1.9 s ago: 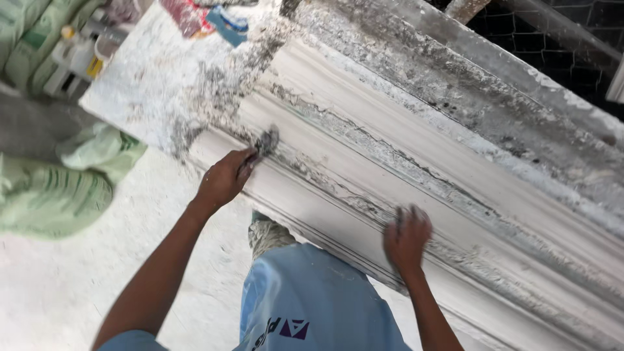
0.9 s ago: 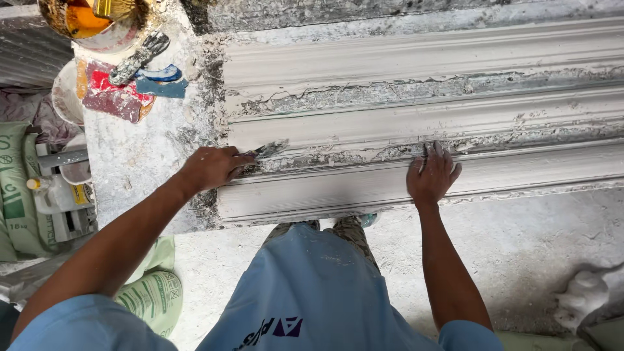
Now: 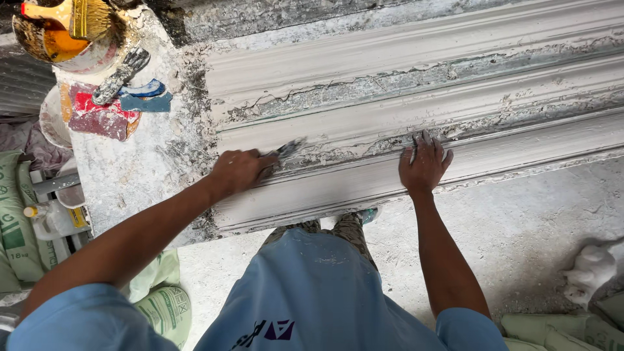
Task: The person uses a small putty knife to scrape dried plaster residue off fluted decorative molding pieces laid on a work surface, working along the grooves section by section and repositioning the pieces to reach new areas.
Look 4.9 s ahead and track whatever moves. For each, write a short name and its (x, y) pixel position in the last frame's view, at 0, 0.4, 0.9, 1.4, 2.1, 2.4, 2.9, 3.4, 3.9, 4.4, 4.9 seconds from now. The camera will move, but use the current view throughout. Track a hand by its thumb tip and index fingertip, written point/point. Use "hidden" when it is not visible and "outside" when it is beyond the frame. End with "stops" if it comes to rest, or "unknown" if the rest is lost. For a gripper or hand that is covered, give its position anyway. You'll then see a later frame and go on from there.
small putty knife with purple and yellow handle: (276, 155) (285, 155) (315, 148) (346, 143) (351, 138) (369, 138) (370, 140) (385, 136) (430, 128) (466, 121) (499, 112)
left hand: (269, 170)/(278, 160) (278, 169)/(286, 158) (305, 164)/(314, 156) (338, 157)/(345, 149) (344, 155)/(352, 143) (353, 152)/(363, 142) (365, 160)/(370, 145) (373, 157)/(384, 144) (415, 143)/(429, 134) (455, 133)/(466, 125) (492, 123)/(491, 120)
right hand: (409, 146)/(418, 137) (408, 147)/(417, 138) (407, 148)/(414, 139) (405, 148)/(414, 139) (402, 162)/(413, 146) (499, 128)/(509, 116) (508, 124)/(517, 115) (504, 127)/(519, 117) (506, 126)/(520, 116) (506, 124)/(520, 114) (511, 122)/(525, 113)

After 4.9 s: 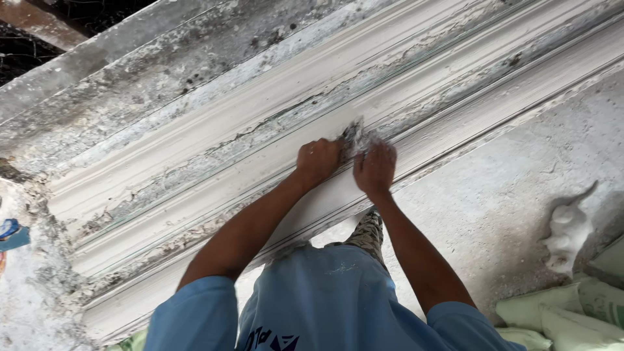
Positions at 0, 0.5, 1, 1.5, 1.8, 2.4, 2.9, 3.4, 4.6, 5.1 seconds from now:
small putty knife with purple and yellow handle: (344, 140) (352, 129) (370, 125) (391, 115) (420, 99) (414, 98) (429, 94) (460, 76) (516, 46) (533, 38)
left hand: (340, 153)/(342, 149) (343, 149)/(350, 136) (366, 142)/(368, 129) (383, 134)/(384, 127) (415, 113)/(416, 108) (415, 108)/(411, 96) (429, 105)/(424, 90) (455, 92)/(451, 77) (513, 60)/(511, 46) (527, 53)/(526, 37)
right hand: (357, 147)/(370, 134) (446, 95)/(459, 76) (462, 86)/(474, 70) (464, 90)/(477, 72) (464, 88)/(480, 66) (552, 35)/(568, 13) (551, 38)/(560, 22) (551, 40)/(559, 25) outside outside

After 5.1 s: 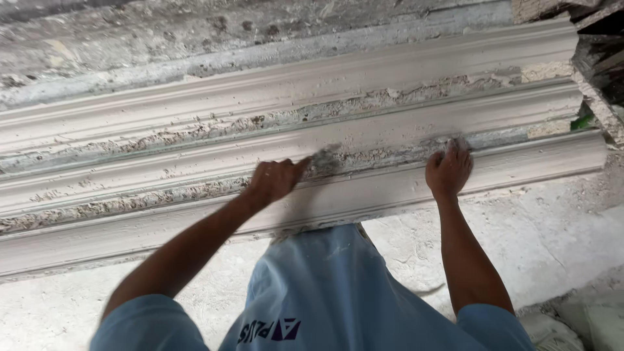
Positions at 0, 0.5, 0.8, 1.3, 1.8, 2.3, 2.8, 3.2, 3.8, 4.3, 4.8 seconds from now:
small putty knife with purple and yellow handle: (312, 160) (330, 158) (341, 159) (357, 155) (388, 151) (397, 149) (407, 146) (414, 139) stops
left hand: (300, 173)/(308, 157) (325, 172)/(330, 156) (332, 177)/(336, 159) (352, 169)/(356, 155) (376, 164)/(378, 149) (394, 161)/(393, 145) (401, 156)/(403, 144) (406, 148)/(411, 136) stops
right hand: (439, 148)/(451, 135) (440, 150)/(450, 136) (439, 150)/(451, 136) (434, 151)/(448, 135) (485, 149)/(500, 134) (528, 136)/(540, 122) (531, 138)/(540, 125) (530, 138)/(540, 124) (531, 138)/(540, 126) (529, 138)/(538, 125) (530, 139)/(534, 129)

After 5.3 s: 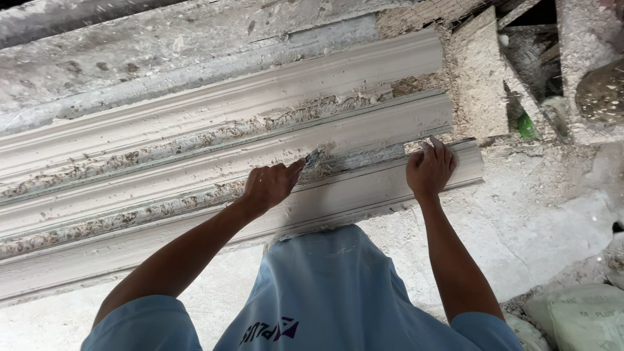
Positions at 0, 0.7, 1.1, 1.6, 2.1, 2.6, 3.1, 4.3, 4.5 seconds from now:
small putty knife with purple and yellow handle: (304, 163) (322, 158) (332, 155) (336, 153) (353, 150) (388, 142) (388, 142) (433, 116) (393, 119)
left hand: (298, 173)/(302, 157) (308, 169)/(314, 153) (319, 168)/(326, 152) (330, 166)/(337, 152) (349, 160)/(355, 143) (371, 153)/(379, 136) (380, 155)/(389, 136) (422, 129)/(427, 115) (387, 130)/(388, 113)
right hand: (419, 151)/(423, 142) (419, 151)/(423, 142) (418, 151)/(422, 143) (420, 151)/(424, 143) (419, 150)/(423, 142) (419, 152)/(427, 140) (420, 150)/(435, 133) (421, 152)/(429, 141) (421, 151)/(429, 142)

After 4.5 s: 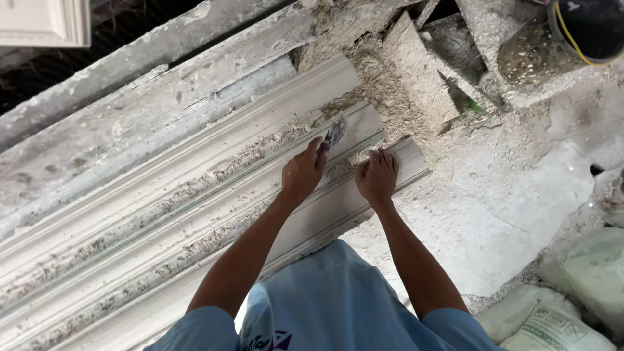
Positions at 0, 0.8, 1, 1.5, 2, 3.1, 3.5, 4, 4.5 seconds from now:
small putty knife with purple and yellow handle: (327, 141) (234, 236) (201, 265) outside outside outside outside outside outside
left hand: (324, 153)/(321, 138) (236, 252)/(228, 242) (206, 281)/(196, 271) outside outside outside outside outside outside
right hand: (365, 161)/(370, 151) (288, 200)/(288, 195) (249, 237)/(253, 233) outside outside outside outside outside outside

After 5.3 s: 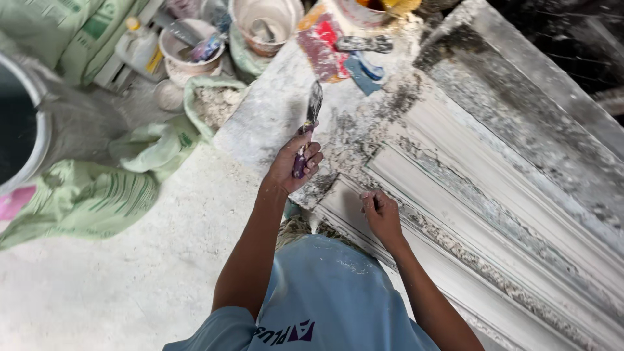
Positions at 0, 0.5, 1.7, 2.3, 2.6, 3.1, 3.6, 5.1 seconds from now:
small putty knife with purple and yellow handle: (308, 129) (373, 154) (477, 162) (467, 156) (458, 146) (462, 150) (446, 137) (449, 133)
left hand: (307, 131)/(320, 128) (376, 145)/(380, 149) (460, 163)/(460, 154) (450, 155)/(452, 144) (443, 148)/(443, 136) (439, 146)/(440, 134) (428, 145)/(430, 134) (423, 133)/(424, 126)
right hand: (364, 194)/(362, 201) (401, 217)/(397, 225) (485, 174)/(479, 164) (480, 166)/(470, 155) (467, 156)/(460, 140) (469, 157)/(461, 144) (458, 147)/(450, 138) (452, 139)/(444, 127)

